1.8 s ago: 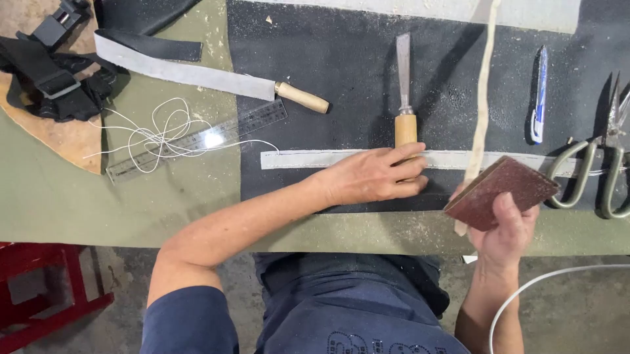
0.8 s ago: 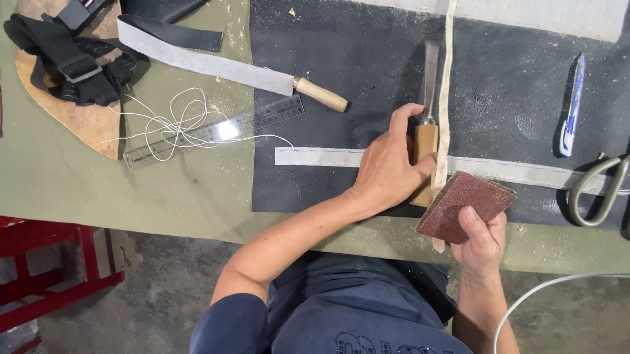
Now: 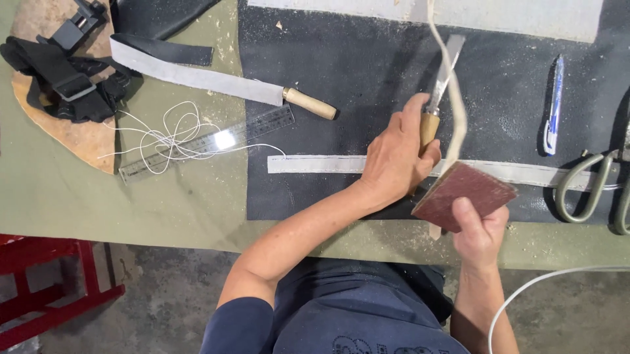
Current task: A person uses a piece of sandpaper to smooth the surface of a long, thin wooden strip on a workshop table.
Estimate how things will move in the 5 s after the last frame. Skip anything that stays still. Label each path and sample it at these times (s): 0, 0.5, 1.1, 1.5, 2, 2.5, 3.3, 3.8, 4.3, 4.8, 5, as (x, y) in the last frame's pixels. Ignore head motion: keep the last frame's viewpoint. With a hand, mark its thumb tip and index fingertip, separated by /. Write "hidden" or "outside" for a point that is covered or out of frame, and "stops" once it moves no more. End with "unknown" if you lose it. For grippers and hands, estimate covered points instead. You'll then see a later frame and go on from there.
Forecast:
folded reddish-brown sandpaper: (464, 196) (439, 195) (431, 192) (430, 188) (498, 160) (464, 147) (460, 137) (472, 158) (454, 131) (443, 144) (508, 111)
long thin pale wooden strip: (457, 98) (426, 98) (462, 94) (438, 92) (435, 91) (436, 99) (438, 97) (439, 93) (439, 95) (442, 91) (442, 90)
wooden-handled chisel: (432, 112) (426, 92) stops
left hand: (436, 144)/(423, 96) (419, 130)/(415, 121) (457, 107)/(492, 67) (404, 155)/(402, 141) (410, 160)/(407, 136) (414, 159)/(409, 133) (413, 160)/(400, 126) (413, 162)/(395, 134) (413, 165)/(390, 143) stops
right hand: (457, 202)/(456, 185) (433, 203)/(427, 199) (425, 195)/(419, 204) (425, 190)/(414, 185) (495, 162)/(487, 176) (447, 141)/(448, 146) (435, 133)/(433, 143) (457, 154)/(446, 166) (436, 138)/(440, 133) (437, 145)/(440, 146) (470, 119)/(464, 126)

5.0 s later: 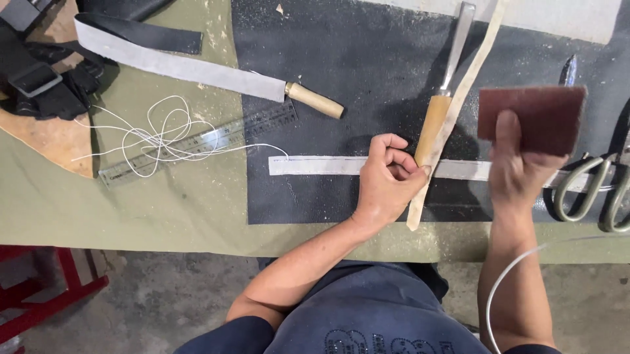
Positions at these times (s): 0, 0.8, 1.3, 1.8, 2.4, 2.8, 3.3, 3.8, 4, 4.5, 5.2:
folded reddish-brown sandpaper: (531, 119) (484, 112) (472, 143) (480, 134) (543, 96) (484, 156) (513, 104) (471, 145) (525, 83) (520, 102) (493, 131)
long thin pale wooden strip: (462, 92) (462, 87) (464, 87) (469, 91) (470, 90) (456, 112) (453, 107) (460, 113) (460, 112) (457, 108) (443, 132)
left hand: (424, 171)/(403, 146) (417, 167)/(404, 143) (417, 166)/(403, 150) (420, 169)/(406, 165) (418, 170)/(407, 166) (412, 186)/(401, 164) (411, 169)/(401, 152) (416, 171)/(403, 161) (417, 172)/(405, 164) (413, 171)/(402, 159) (426, 163)/(413, 130)
right hand: (490, 125)/(482, 130) (461, 114)/(466, 114) (457, 127)/(459, 139) (459, 128)/(464, 136) (508, 95)/(523, 118) (463, 151)/(465, 170) (479, 99)/(477, 122) (455, 138)/(461, 129) (487, 97)/(500, 99) (480, 110)/(496, 108) (469, 130)/(472, 141)

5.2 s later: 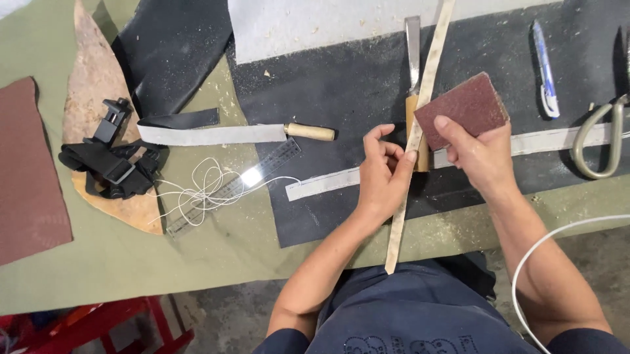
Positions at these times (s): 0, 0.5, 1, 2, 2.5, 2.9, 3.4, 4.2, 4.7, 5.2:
folded reddish-brown sandpaper: (461, 111) (466, 119) (454, 94) (452, 129) (468, 78) (454, 87) (463, 108) (463, 124) (457, 100) (472, 63)
left hand: (411, 155)/(392, 131) (409, 153)/(395, 138) (408, 155)/(393, 145) (406, 156)/(395, 158) (407, 156)/(395, 162) stops
right hand: (438, 116)/(446, 125) (444, 120)/(456, 118) (436, 100)/(440, 123) (435, 119)/(446, 117) (443, 86)/(447, 114) (430, 92)/(436, 116) (438, 106)/(488, 123) (438, 119)/(505, 136) (434, 104)/(444, 108) (440, 72)/(464, 82)

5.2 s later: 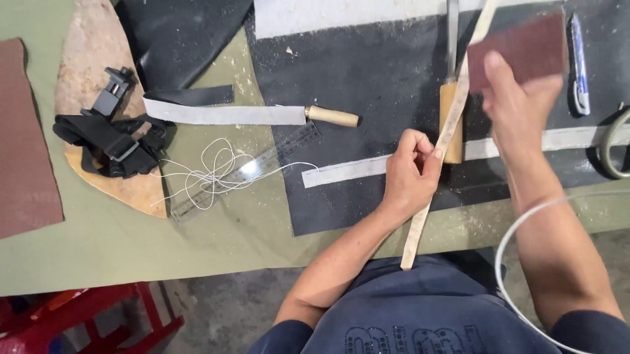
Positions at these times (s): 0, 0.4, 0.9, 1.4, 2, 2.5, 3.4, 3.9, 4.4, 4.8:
folded reddish-brown sandpaper: (516, 53) (539, 45) (504, 109) (518, 110) (492, 73) (513, 75) (489, 119) (491, 111) (495, 75) (507, 71)
long thin pale wooden strip: (450, 123) (449, 129) (441, 139) (442, 136) (442, 130) (437, 137) (428, 157) (428, 160) (431, 151) (429, 152)
left hand: (437, 151)/(425, 155) (426, 155)/(417, 157) (440, 143)/(435, 124) (435, 143)/(428, 134) (432, 143)/(423, 141) (429, 145)/(422, 142) (434, 140)/(430, 124) (432, 142)/(427, 138) (430, 141)/(423, 142) (429, 141)/(422, 144)
right hand: (481, 61)/(502, 73) (508, 47)/(541, 65) (475, 115)/(481, 145) (492, 106)/(507, 111) (470, 80)/(472, 94) (478, 77)/(487, 107) (468, 117)/(468, 132) (470, 102)/(474, 107) (472, 79)/(478, 80) (482, 74)/(481, 92)

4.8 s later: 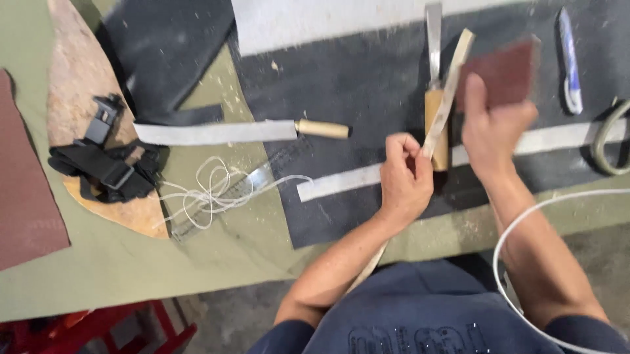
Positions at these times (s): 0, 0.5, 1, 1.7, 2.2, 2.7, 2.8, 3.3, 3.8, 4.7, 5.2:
folded reddish-brown sandpaper: (497, 77) (492, 107) (466, 121) (472, 118) (480, 87) (518, 77) (502, 85) (487, 78) (476, 111) (478, 125) (473, 126)
long thin pale wooden strip: (422, 162) (423, 158) (420, 161) (418, 162) (417, 172) (404, 197) (408, 197) (408, 196) (409, 198) (395, 220) (399, 226)
left hand: (422, 151)/(415, 155) (422, 149)/(414, 153) (420, 152)/(413, 154) (420, 148)/(411, 150) (422, 155)/(413, 157) (427, 165)/(418, 147) (432, 152)/(424, 134) (422, 149)/(413, 142) (422, 151)/(413, 148) (431, 147)/(428, 131) (425, 155)/(418, 149)
right hand: (472, 81)/(472, 98) (460, 103)/(463, 101) (450, 115)/(461, 108) (451, 112)/(481, 103) (455, 93)/(457, 95) (490, 81)/(514, 80) (475, 88)/(486, 92) (455, 91)/(457, 99) (456, 109)/(474, 97) (453, 124)/(457, 135) (453, 126)/(458, 137)

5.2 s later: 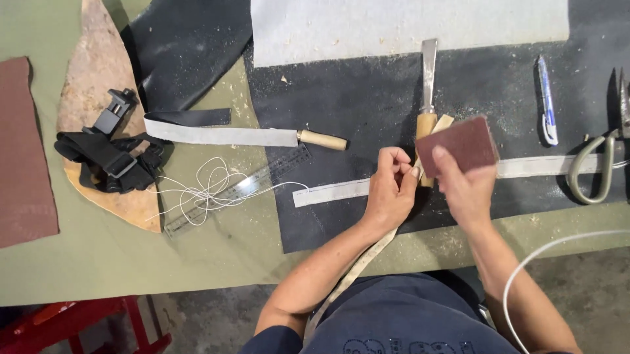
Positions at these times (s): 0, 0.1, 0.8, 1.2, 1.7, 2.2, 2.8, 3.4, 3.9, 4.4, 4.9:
folded reddish-brown sandpaper: (457, 147) (462, 115) (453, 120) (472, 105) (489, 97) (445, 142) (491, 105) (469, 118) (493, 115) (499, 93) (507, 111)
long thin pale wooden strip: (386, 236) (386, 236) (387, 237) (388, 237) (387, 240) (386, 237) (385, 237) (371, 236) (367, 223) (382, 230) (376, 231)
left hand: (414, 171)/(407, 165) (413, 171)/(406, 169) (410, 171)/(401, 168) (411, 171)/(401, 168) (411, 171)/(400, 167) (411, 170)/(400, 166) (411, 170)/(400, 164) (406, 166)/(394, 161) (408, 166)/(401, 151) (411, 169)/(398, 161) (410, 172)/(399, 166)
right hand: (438, 145)/(443, 156) (443, 122)/(447, 126) (428, 134)/(427, 144) (458, 98)/(468, 88) (459, 108)/(465, 98) (426, 147)/(439, 135) (457, 113)/(468, 100) (456, 122)/(452, 118) (471, 116)/(485, 107) (466, 98)/(475, 102) (484, 107)/(493, 113)

